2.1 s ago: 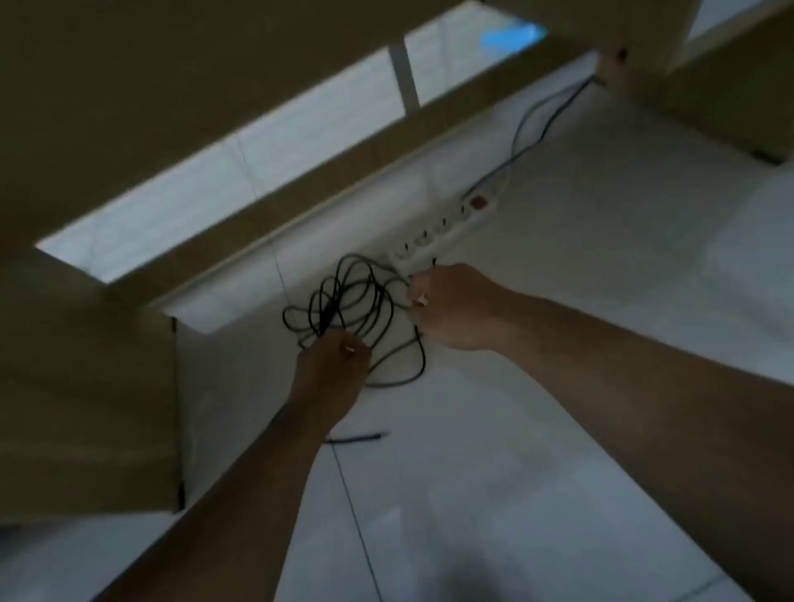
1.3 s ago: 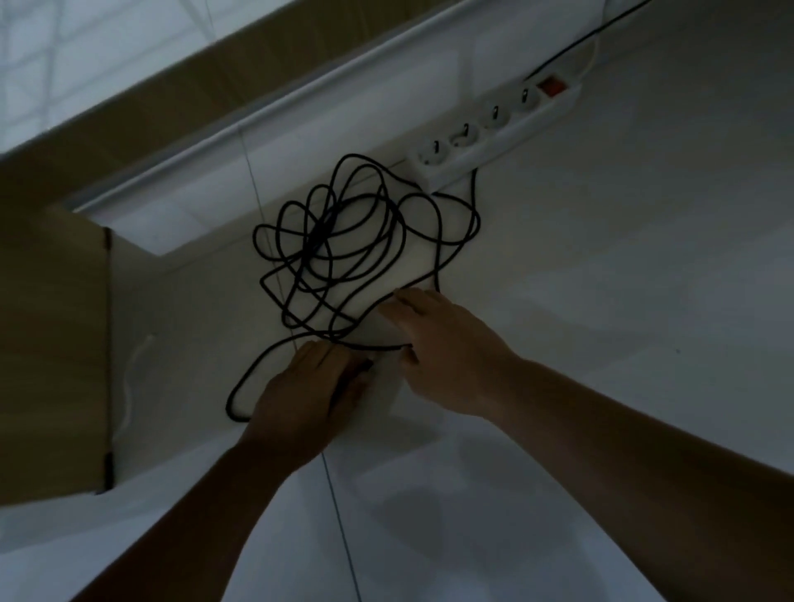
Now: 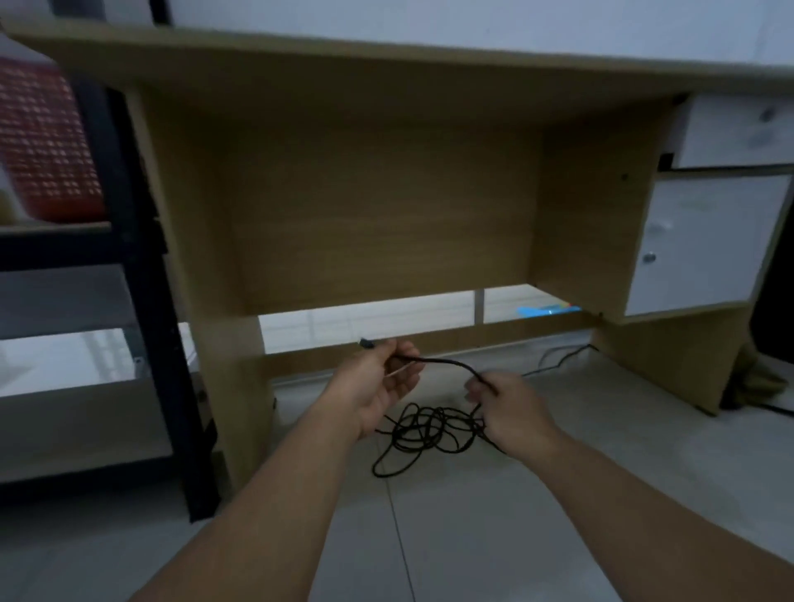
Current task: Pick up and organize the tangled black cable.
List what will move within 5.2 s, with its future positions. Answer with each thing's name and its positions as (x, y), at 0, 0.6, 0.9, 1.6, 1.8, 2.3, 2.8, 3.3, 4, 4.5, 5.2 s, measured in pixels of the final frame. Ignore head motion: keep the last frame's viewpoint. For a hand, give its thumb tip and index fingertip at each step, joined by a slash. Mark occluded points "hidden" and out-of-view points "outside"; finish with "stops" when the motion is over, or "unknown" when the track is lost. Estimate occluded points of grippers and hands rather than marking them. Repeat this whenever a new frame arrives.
long black cable: (429, 420) (466, 414) (490, 429) (490, 374) (469, 375) (448, 386) (450, 391) (450, 393) (450, 388) (450, 396) (455, 392)
left hand: (392, 341)/(411, 349) (401, 263)/(410, 299) (458, 227)/(458, 239) (468, 289)/(478, 311) (444, 294)/(450, 318) (427, 346)/(432, 375) (443, 389)/(452, 410) (435, 367)/(442, 385) (409, 344)/(419, 353) (414, 349)/(424, 349) (429, 350)/(434, 353)
right hand: (475, 379)/(464, 393) (483, 189)/(468, 202) (502, 155)/(487, 167) (487, 199)/(477, 207) (477, 216)/(468, 220) (459, 344)/(419, 301) (452, 428)/(442, 380) (468, 391)/(466, 377) (478, 361)/(468, 364) (465, 376)/(454, 373) (461, 374)/(448, 380)

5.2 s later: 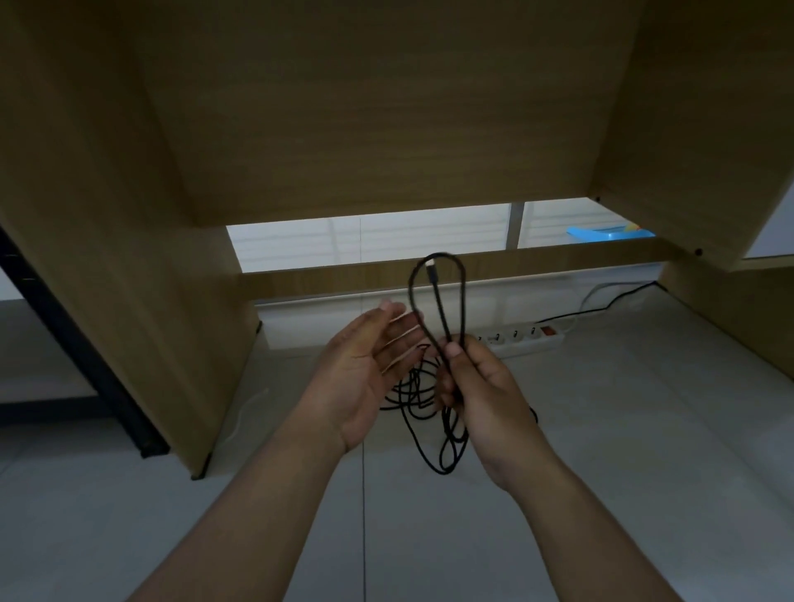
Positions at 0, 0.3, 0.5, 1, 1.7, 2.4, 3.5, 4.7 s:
long black cable: (434, 370) (445, 366) (450, 373) (451, 382) (455, 371) (437, 393) (445, 399) (420, 397)
left hand: (395, 304)/(409, 307) (447, 425)/(470, 387) (436, 451)/(436, 407) (453, 466)/(443, 457) (435, 418)/(451, 406) (409, 474)/(394, 493) (437, 405)/(425, 407) (361, 311)/(367, 346)
right hand: (447, 343)/(424, 352) (483, 319)/(459, 319) (508, 322)/(483, 317) (526, 325)/(499, 329) (482, 315)/(463, 322) (444, 388)/(437, 416) (448, 403)/(449, 441) (540, 427)/(534, 433)

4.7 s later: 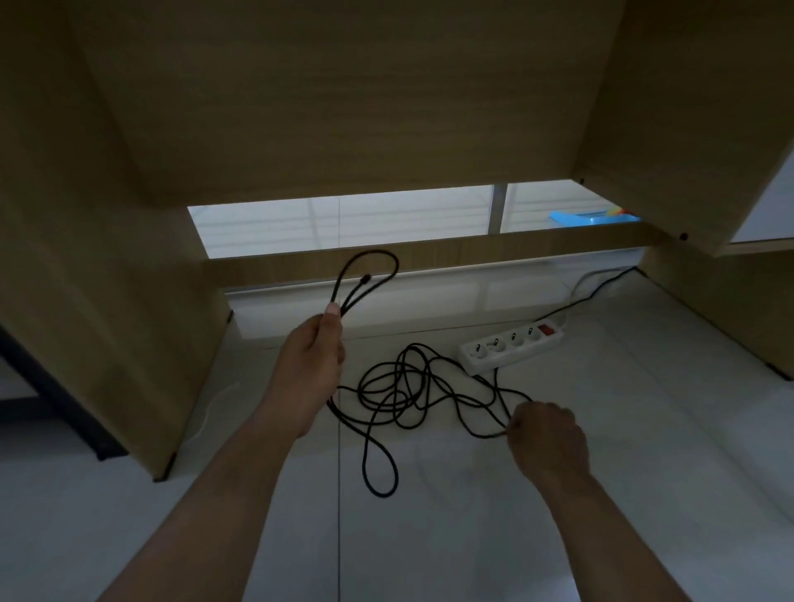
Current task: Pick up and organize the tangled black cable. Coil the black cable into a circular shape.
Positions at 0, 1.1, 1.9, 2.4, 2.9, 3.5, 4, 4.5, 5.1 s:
long black cable: (397, 391) (416, 409) (438, 386) (446, 386) (393, 397) (421, 399) (428, 394) (435, 393) (437, 402)
left hand: (331, 301)/(338, 338) (395, 333)/(414, 370) (446, 386)/(469, 383) (459, 389)/(450, 408) (350, 305)/(384, 317) (405, 367)/(408, 409) (432, 379)/(420, 415) (423, 389)/(412, 420) (423, 412)/(422, 403)
right hand: (521, 418)/(516, 424) (419, 341)/(397, 353) (459, 355)/(435, 356) (471, 344)/(455, 353) (379, 437)/(370, 449) (458, 379)/(462, 392) (458, 359)/(492, 394) (461, 372)/(474, 304) (459, 383)/(459, 397)

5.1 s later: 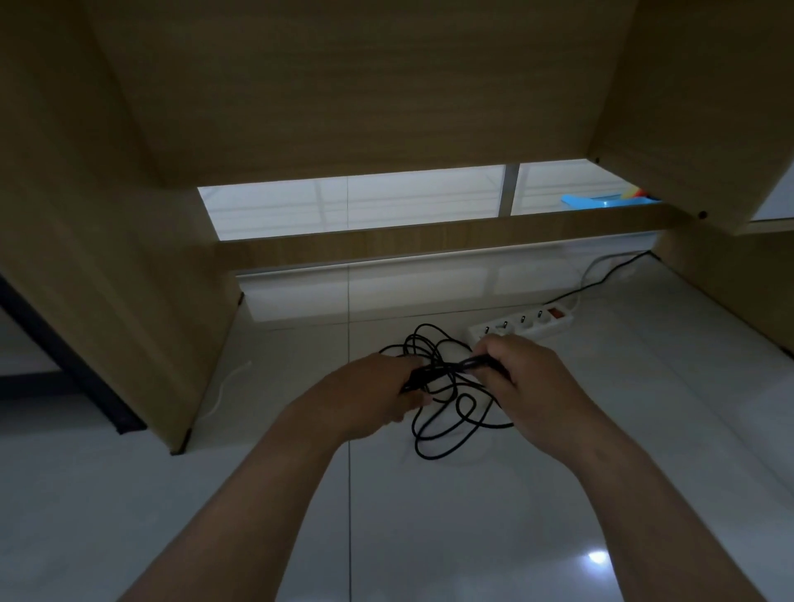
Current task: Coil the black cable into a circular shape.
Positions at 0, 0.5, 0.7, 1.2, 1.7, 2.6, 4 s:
long black cable: (447, 379) (443, 371) (433, 362) (430, 365) (443, 353) (395, 356) (407, 369)
left hand: (433, 389)/(432, 380) (414, 342)/(408, 368) (392, 318)/(391, 356) (413, 321)/(421, 351) (439, 320)/(465, 318) (372, 288)/(391, 292) (334, 279)/(350, 317)
right hand: (469, 360)/(469, 373) (485, 368)/(490, 366) (499, 342)/(502, 362) (467, 349)/(444, 332) (465, 334)/(455, 325) (436, 348)/(417, 350) (403, 372)/(433, 408)

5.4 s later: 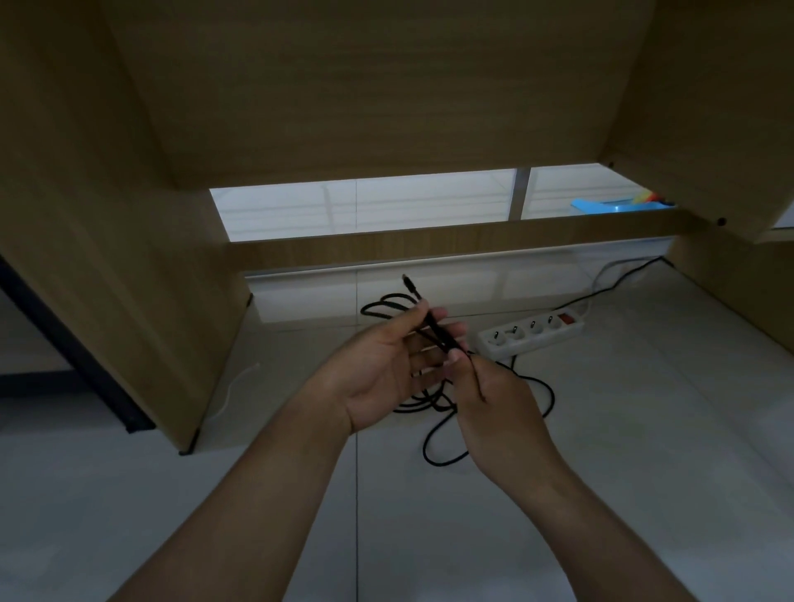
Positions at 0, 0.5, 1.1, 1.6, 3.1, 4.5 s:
long black cable: (440, 354) (428, 359) (413, 383) (444, 385) (447, 376) (474, 361)
left hand: (430, 305)/(452, 318) (413, 304)/(429, 324) (400, 311)/(408, 330) (457, 366)/(440, 375) (432, 327)/(419, 380) (485, 339)/(507, 350)
right hand: (454, 348)/(445, 391) (422, 381)/(409, 374) (452, 406)/(440, 404) (485, 337)/(488, 365) (519, 345)/(498, 336) (502, 319)/(505, 318)

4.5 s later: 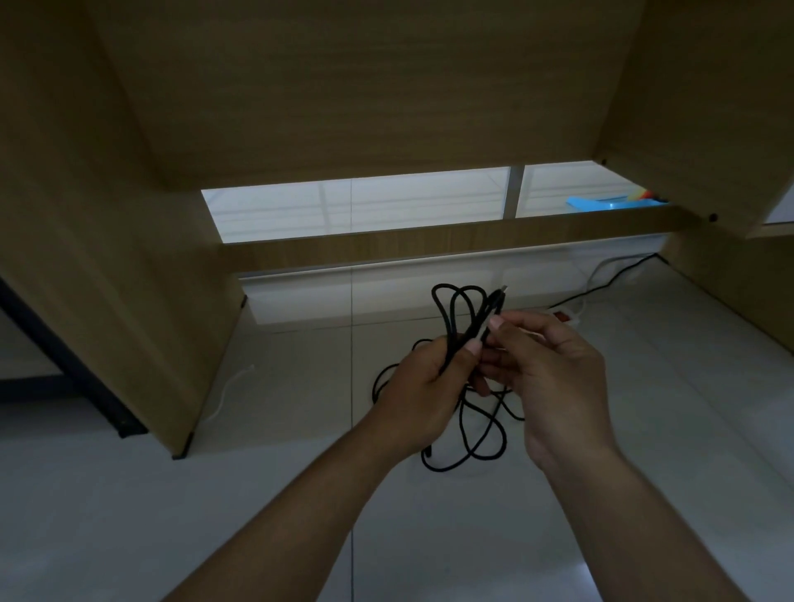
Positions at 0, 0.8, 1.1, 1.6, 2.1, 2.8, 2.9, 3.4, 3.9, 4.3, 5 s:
long black cable: (465, 360) (402, 369) (405, 371) (431, 371) (433, 372) (417, 375) (417, 376) (414, 349) (426, 341) (381, 366) (433, 372)
left hand: (476, 338)/(498, 349) (363, 278)/(391, 305) (374, 278)/(386, 319) (423, 293)/(438, 336) (415, 314)/(431, 329) (355, 272)/(373, 294) (341, 264)/(354, 305) (375, 260)/(418, 283) (425, 306)/(445, 322) (349, 271)/(368, 285) (424, 347)/(435, 384)
right hand: (493, 318)/(496, 316) (428, 379)/(412, 377) (395, 391)/(398, 402) (405, 412)/(408, 396) (427, 381)/(457, 420) (407, 389)/(429, 424) (399, 387)/(417, 422) (419, 356)/(447, 411) (421, 362)/(407, 366) (396, 440)/(392, 449) (460, 367)/(467, 367)

